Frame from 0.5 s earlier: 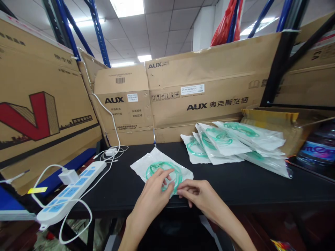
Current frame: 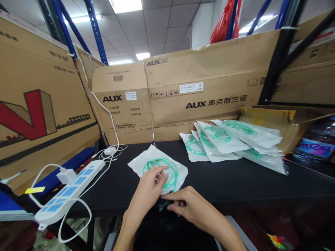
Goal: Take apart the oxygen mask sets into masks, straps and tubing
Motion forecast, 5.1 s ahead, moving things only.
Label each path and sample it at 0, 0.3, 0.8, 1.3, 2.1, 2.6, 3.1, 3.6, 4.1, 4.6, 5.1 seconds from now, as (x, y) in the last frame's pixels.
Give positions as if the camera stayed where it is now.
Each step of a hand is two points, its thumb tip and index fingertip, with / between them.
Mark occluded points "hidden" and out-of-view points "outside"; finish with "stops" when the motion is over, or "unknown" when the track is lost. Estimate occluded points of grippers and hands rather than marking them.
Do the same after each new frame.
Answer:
white and clear plastic pouch: (158, 168) (158, 169) (158, 170) (146, 177) (157, 174) (151, 178) (156, 171) (165, 169) (166, 171) (168, 169) (169, 168)
left hand: (167, 174)/(171, 169) (166, 174)/(170, 169) (171, 177)/(175, 171) (176, 179)/(183, 171) (177, 181)/(182, 173) (176, 182)/(179, 171) (175, 180)/(181, 186) (177, 177)/(182, 184) (155, 170)/(155, 175) (154, 172)/(157, 172) (165, 171)/(160, 179)
right hand: (169, 208)/(161, 205) (175, 205)/(172, 206) (173, 189)/(175, 192) (176, 182)/(172, 183) (173, 184)/(174, 193) (176, 188)/(172, 189) (158, 190)/(156, 183) (178, 185)/(169, 183) (171, 184)/(169, 186) (190, 174)/(184, 178) (174, 190)/(169, 182)

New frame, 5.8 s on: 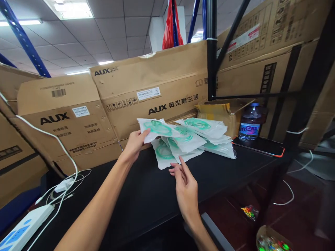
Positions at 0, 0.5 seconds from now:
white and clear plastic pouch: (158, 129) (188, 126)
left hand: (153, 128)/(152, 136) (179, 125)/(174, 126)
right hand: (178, 167)/(179, 156) (172, 169)/(168, 162)

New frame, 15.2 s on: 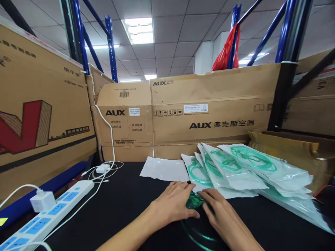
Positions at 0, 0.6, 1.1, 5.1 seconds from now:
oxygen mask with green strap: (193, 201) (176, 210) (173, 216) (145, 214)
coiled green tubing: (202, 231) (180, 239) outside (179, 195)
left hand: (200, 215)/(196, 185) (177, 218)/(176, 207) (171, 217)/(170, 214) (174, 181)/(175, 182)
right hand: (204, 197)/(195, 192) (183, 208)/(179, 211) (192, 219)/(178, 208) unknown

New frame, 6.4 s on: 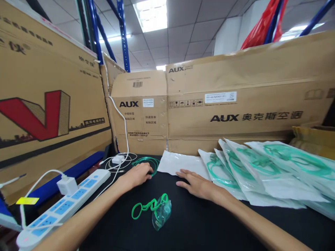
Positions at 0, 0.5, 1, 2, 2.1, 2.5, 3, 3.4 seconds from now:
oxygen mask with green strap: (161, 212) (161, 212) (163, 215) (183, 200) (183, 201) (186, 206) (191, 203) (188, 204)
left hand: (150, 177)/(152, 173) (148, 177)/(148, 174) (161, 196)/(161, 201) (168, 196)/(171, 191) (177, 201)/(180, 198) (176, 204)/(176, 210) (175, 200)/(176, 197) (182, 205)/(181, 207)
right hand: (177, 185)/(175, 175) (174, 182)/(173, 173) (162, 240)/(163, 191) (182, 198)/(183, 194) (180, 201)/(180, 197) (180, 206)/(182, 199) (186, 198)/(188, 195) (183, 204)/(186, 200)

